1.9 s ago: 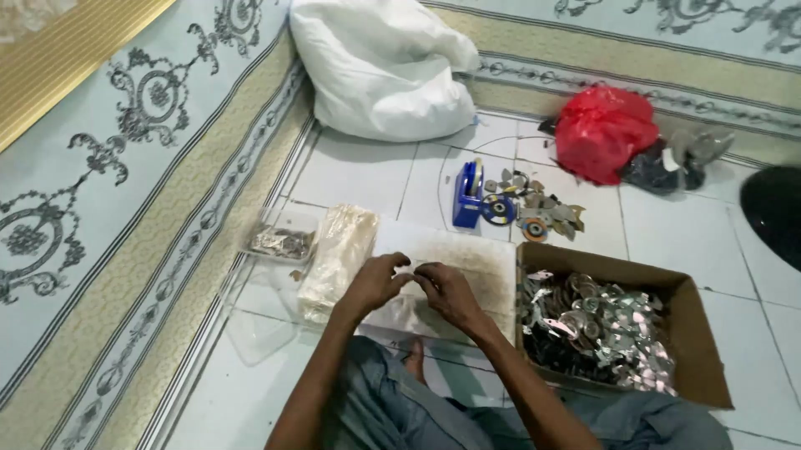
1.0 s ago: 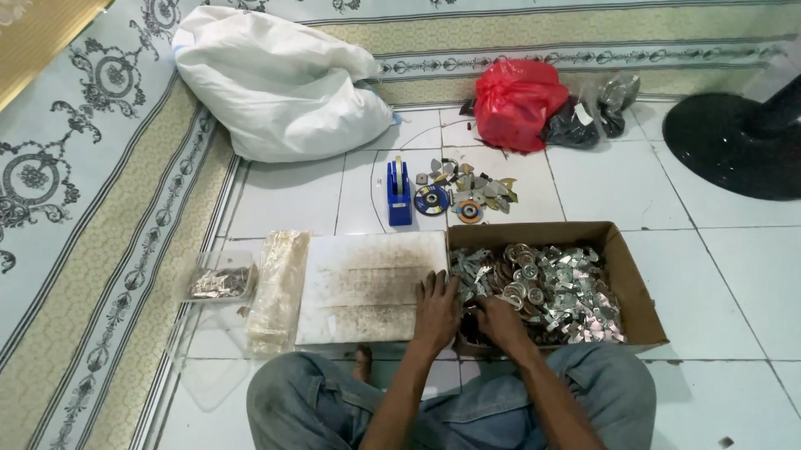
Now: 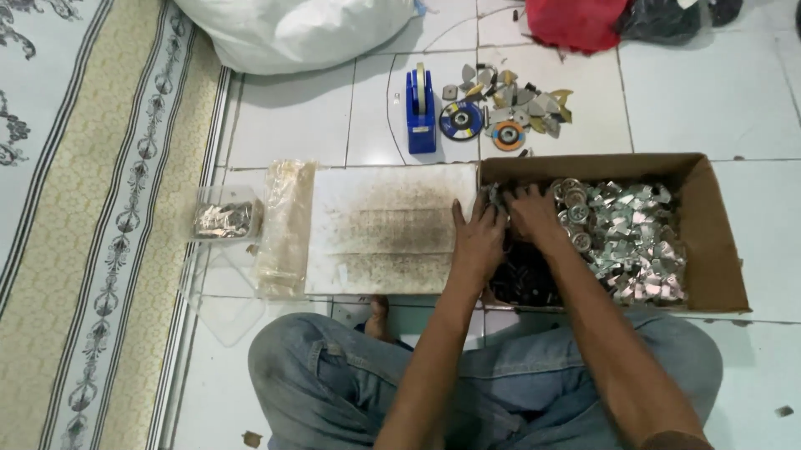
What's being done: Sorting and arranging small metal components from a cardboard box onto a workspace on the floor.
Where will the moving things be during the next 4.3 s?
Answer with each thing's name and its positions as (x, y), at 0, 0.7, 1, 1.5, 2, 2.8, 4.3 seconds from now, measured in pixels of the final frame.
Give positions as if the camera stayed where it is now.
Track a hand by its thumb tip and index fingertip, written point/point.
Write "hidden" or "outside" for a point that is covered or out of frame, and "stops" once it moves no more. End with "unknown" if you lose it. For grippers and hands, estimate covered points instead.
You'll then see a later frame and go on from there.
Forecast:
bunch of flat silver metal blades: hidden hidden hidden hidden hidden (517, 209) (369, 222)
left hand: (500, 226)/(504, 213) (501, 225)/(506, 193) (501, 226)/(506, 195) (499, 222)/(504, 194) (499, 222)/(506, 195) (500, 248)/(504, 190) (348, 242)/(343, 232)
right hand: (522, 218)/(509, 197) (523, 213)/(510, 195) (517, 209)/(505, 193) (505, 196)/(504, 194) (511, 193)/(512, 198) (520, 183)/(519, 186) (368, 225)/(374, 207)

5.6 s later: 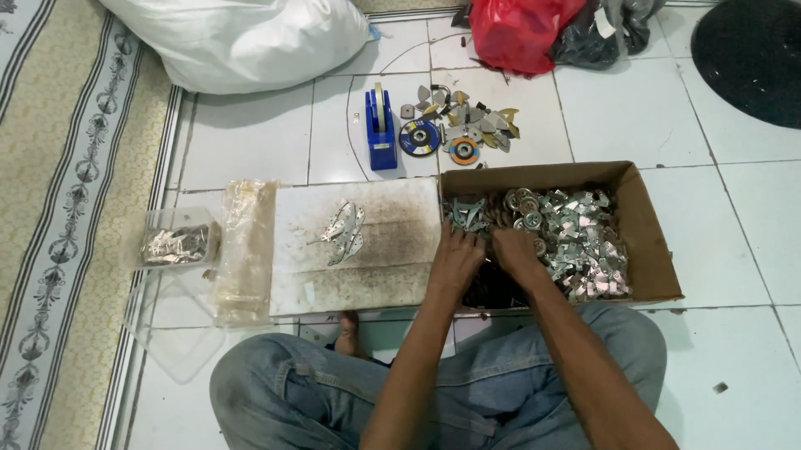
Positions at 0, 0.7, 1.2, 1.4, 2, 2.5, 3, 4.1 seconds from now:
bunch of flat silver metal blades: (467, 216) (467, 216) (463, 217) (462, 215) (463, 216) (466, 215) (483, 214) (348, 227)
left hand: (471, 247)/(475, 241) (465, 243)/(469, 245) (464, 236)/(469, 238) (465, 236)/(471, 236) (466, 240)/(471, 240) (469, 240)/(476, 224) (468, 206)/(468, 200) (324, 237)/(322, 225)
right hand: (498, 239)/(502, 248) (478, 227)/(483, 220) (497, 236)/(478, 212) (485, 223)/(474, 209) (484, 215)/(477, 208) (481, 216)/(481, 201) (488, 205)/(487, 199) (355, 234)/(352, 221)

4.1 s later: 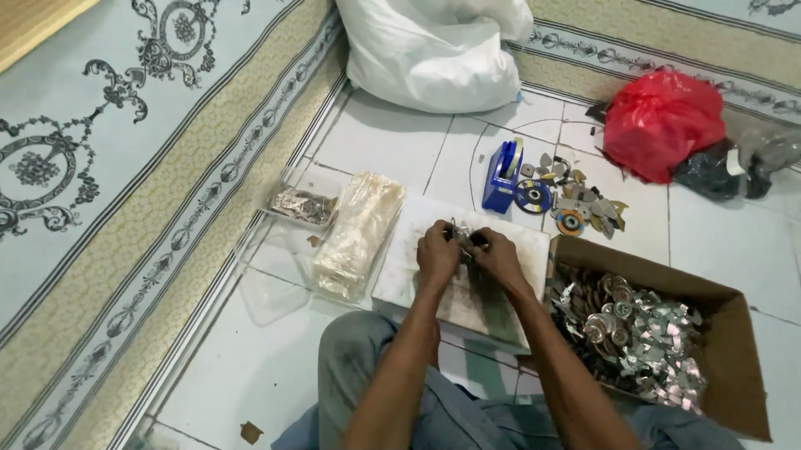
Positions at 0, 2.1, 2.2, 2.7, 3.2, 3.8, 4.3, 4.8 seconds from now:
bunch of flat silver metal blades: hidden hidden hidden (570, 271) (613, 271) (595, 266) (619, 265) (467, 243)
left hand: (451, 241)/(451, 230) (576, 288)/(576, 297) (573, 288)/(576, 299) (580, 311)/(575, 296) (595, 260)/(592, 251) (583, 263)/(579, 249) (600, 268)/(573, 256) (464, 246)/(464, 247)
right hand: (472, 249)/(471, 237) (578, 275)/(577, 274) (574, 275)/(574, 276) (572, 283)/(571, 270) (609, 263)/(611, 284) (583, 267)/(580, 277) (613, 262)/(612, 278) (474, 250)/(479, 244)

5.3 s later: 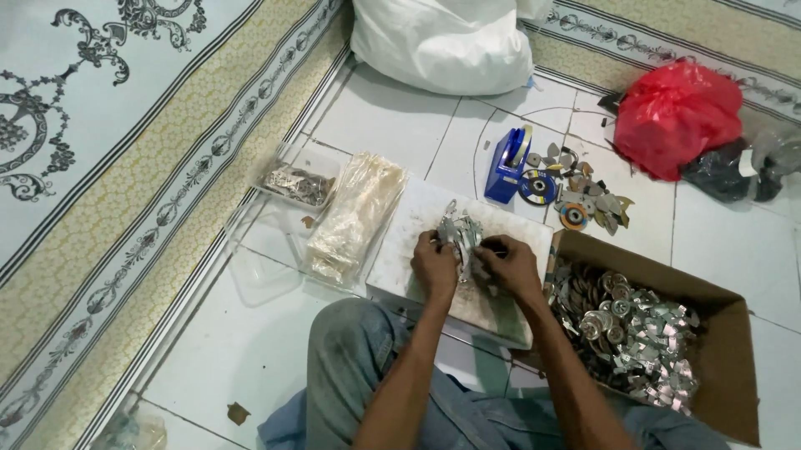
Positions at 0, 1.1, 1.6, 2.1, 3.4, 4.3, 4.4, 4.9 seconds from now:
bunch of flat silver metal blades: hidden hidden (597, 276) (581, 266) (563, 273) (621, 269) (623, 269) (514, 245)
left hand: (446, 248)/(438, 232) (545, 273)/(552, 267) (573, 295)/(584, 286) (573, 294)/(584, 282) (578, 291)/(587, 285) (608, 279)/(600, 269) (606, 277)/(600, 272) (515, 259)/(502, 256)
right hand: (478, 254)/(480, 245) (560, 294)/(563, 281) (589, 292)/(591, 281) (569, 283)/(577, 269) (542, 281)/(557, 290) (615, 270)/(620, 276) (625, 267)/(626, 275) (518, 245)/(520, 249)

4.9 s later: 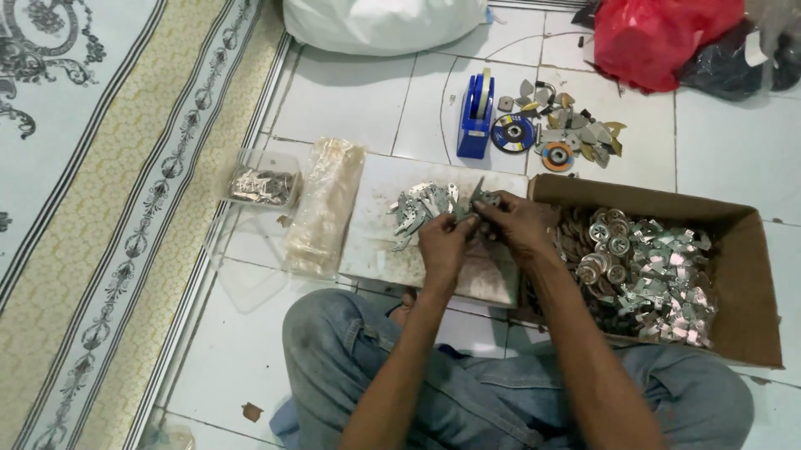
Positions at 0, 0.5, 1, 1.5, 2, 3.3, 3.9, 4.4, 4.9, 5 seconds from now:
bunch of flat silver metal blades: (471, 205) (428, 196) (429, 194) hidden hidden hidden hidden hidden hidden hidden
bunch of flat silver metal blades: hidden hidden hidden (559, 223) (556, 212) (559, 213) (585, 204) (605, 187) (468, 188) (466, 193)
left hand: (475, 220)/(466, 218) (412, 205)/(409, 191) (415, 217)/(411, 207) (535, 230)/(541, 218) (564, 235)/(573, 222) (565, 238)/(577, 225) (578, 217)/(578, 194) (582, 204)/(582, 196) (459, 206)/(459, 204) (457, 207)/(458, 201)
right hand: (478, 203)/(483, 207) (441, 203)/(453, 177) (441, 220)/(450, 196) (573, 233)/(578, 221) (554, 240)/(563, 226) (543, 226)/(551, 232) (576, 223)/(573, 214) (587, 199)/(588, 195) (470, 199)/(471, 194) (471, 201)/(471, 192)

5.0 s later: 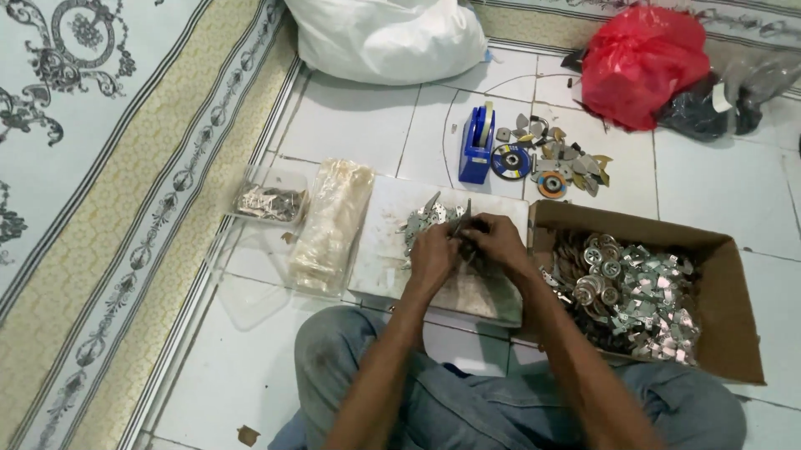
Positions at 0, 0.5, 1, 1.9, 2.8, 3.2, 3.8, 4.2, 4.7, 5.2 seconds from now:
bunch of flat silver metal blades: (462, 228) (462, 229) (478, 249) (478, 249) (478, 249) (478, 249) hidden hidden hidden hidden
bunch of flat silver metal blades: hidden hidden hidden (557, 272) (566, 254) (568, 245) (555, 223) (555, 222) (553, 215) (550, 216)
left hand: (453, 241)/(454, 235) (493, 239)/(495, 230) (544, 267)/(546, 273) (546, 261)/(541, 272) (552, 253)/(552, 252) (564, 249)/(557, 240) (558, 227)/(550, 220) (558, 223)/(549, 217) stops
right hand: (465, 234)/(465, 226) (551, 250)/(548, 238) (549, 290)/(554, 280) (569, 279)/(573, 274) (584, 247)/(572, 243) (574, 246)/(578, 238) (548, 247)/(545, 236) (536, 260)/(539, 244) (542, 257)/(543, 246) (512, 274)/(513, 267)

